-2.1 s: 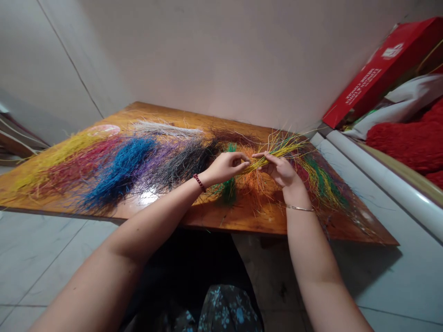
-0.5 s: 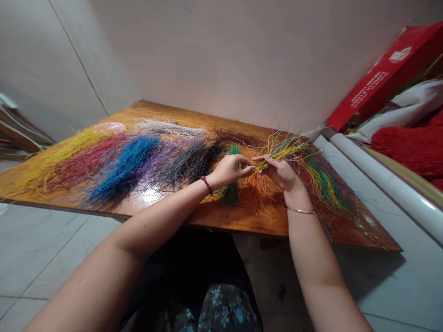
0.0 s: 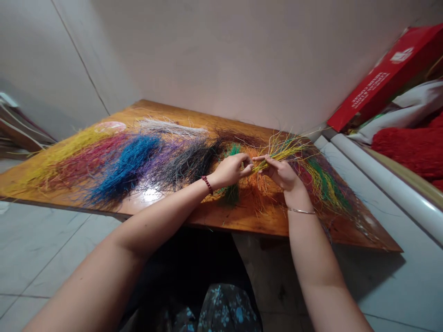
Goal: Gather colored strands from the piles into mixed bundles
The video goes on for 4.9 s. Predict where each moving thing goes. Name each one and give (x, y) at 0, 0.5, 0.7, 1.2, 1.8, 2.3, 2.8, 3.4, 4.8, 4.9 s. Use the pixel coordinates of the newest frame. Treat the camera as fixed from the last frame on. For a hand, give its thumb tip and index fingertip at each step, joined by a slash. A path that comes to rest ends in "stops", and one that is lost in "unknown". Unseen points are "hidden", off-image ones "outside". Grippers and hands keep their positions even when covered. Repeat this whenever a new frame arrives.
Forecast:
left hand: (253, 167)/(250, 168) (254, 167)/(251, 168) (255, 168)/(252, 171) (253, 169)/(250, 170) (253, 168)/(251, 170) (252, 170)/(249, 171) (253, 165)/(249, 168) (252, 161)/(251, 165) (219, 129)/(224, 133) (212, 125)/(218, 130)
right hand: (265, 157)/(256, 160) (265, 157)/(256, 160) (265, 157)/(256, 161) (264, 158)/(255, 161) (265, 157)/(255, 160) (264, 158)/(255, 161) (265, 157)/(256, 160) (268, 155)/(260, 157) (278, 150)/(272, 149) (282, 149)/(279, 148)

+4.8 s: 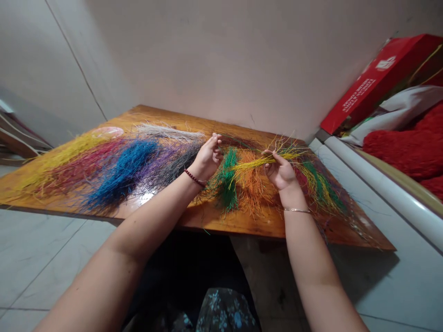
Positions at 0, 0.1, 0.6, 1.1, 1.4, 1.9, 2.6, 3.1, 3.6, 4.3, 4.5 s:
bundle of yellow strands: (267, 160) (268, 159) (282, 158) (278, 156) (270, 161) (270, 166) (272, 177) (262, 186) stops
long white strand: hidden hidden hidden hidden hidden hidden (261, 151) (241, 160) stops
left hand: (215, 134)/(220, 138) (208, 130)/(215, 135) (217, 133)/(218, 139) (234, 160)/(229, 164) (234, 170)/(226, 171) (234, 166)/(234, 166) (238, 159)/(239, 159) (243, 154)/(243, 154) (246, 159)/(244, 163) (242, 151)/(239, 154) (242, 150)/(239, 154)
right hand: (273, 153)/(267, 152) (277, 152)/(273, 151) (293, 156)/(300, 148) (293, 153)/(296, 146) (285, 151)/(285, 151) (279, 153)/(279, 156) (268, 163)/(276, 175) (251, 176)/(262, 184) stops

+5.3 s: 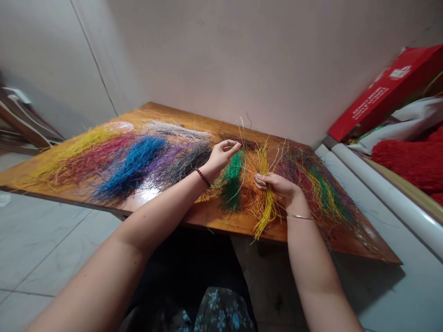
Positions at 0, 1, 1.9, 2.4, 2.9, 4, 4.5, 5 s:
bundle of yellow strands: (268, 190) (270, 189) (276, 183) stops
long white strand: (244, 159) (234, 146) (198, 132) (190, 123) hidden hidden hidden hidden
left hand: (243, 145)/(239, 148) (218, 132)/(217, 134) (193, 125)/(193, 129) (183, 120)/(185, 124) unknown
right hand: (256, 175)/(265, 185) (260, 175)/(269, 184) (268, 170)/(276, 182) stops

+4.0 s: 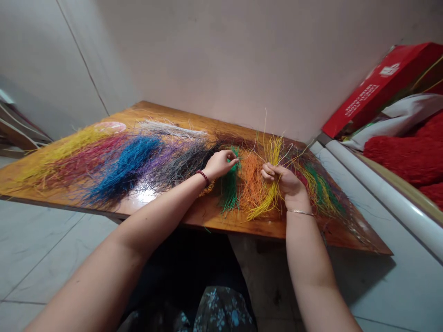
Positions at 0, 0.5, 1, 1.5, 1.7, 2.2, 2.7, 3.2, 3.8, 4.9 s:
bundle of yellow strands: (274, 178) (273, 179) (273, 179) (273, 180) (273, 179) (269, 185) (265, 190) (265, 190) (292, 178) (284, 176)
pale cream strand: (265, 129) (262, 129) (262, 129) (262, 130) (263, 129) (258, 129) (247, 134) hidden hidden (230, 135)
left hand: (239, 161)/(236, 162) (236, 165)/(233, 165) (232, 153)/(229, 155) (223, 143)/(224, 143) (214, 135)/(218, 133) (223, 148)/(234, 145) (241, 142)/(246, 150) (235, 141)/(236, 146) (233, 143)/(230, 150) (229, 143)/(230, 141)
right hand: (267, 165)/(275, 177) (265, 166)/(272, 178) (265, 166)/(272, 178) (265, 166)/(272, 177) (265, 166)/(273, 177) (262, 173)/(268, 184) (255, 176)/(263, 187) (255, 176)/(262, 187) (294, 159)/(294, 173) (283, 157)/(289, 169)

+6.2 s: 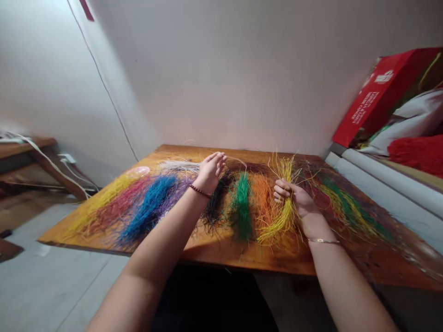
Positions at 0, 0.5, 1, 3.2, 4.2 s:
bundle of yellow strands: (287, 198) (288, 196) (285, 196) (282, 199) (279, 203)
right hand: (281, 180)/(290, 191) (280, 180)/(287, 190) (278, 180)/(283, 192) (273, 187)/(278, 199) (272, 192)/(272, 203)

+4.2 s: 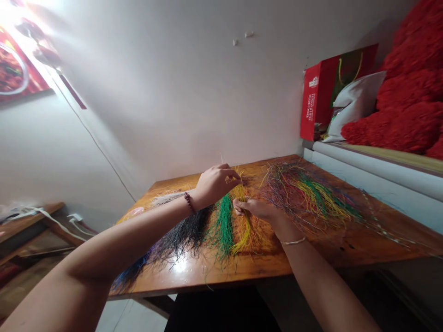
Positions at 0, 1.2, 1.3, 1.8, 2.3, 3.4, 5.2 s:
left hand: (241, 181)/(239, 181) (165, 149)/(164, 151) (167, 158)/(165, 160) (191, 202)/(188, 201) (231, 176)/(233, 175) (182, 132)/(193, 137) (144, 170)/(150, 172)

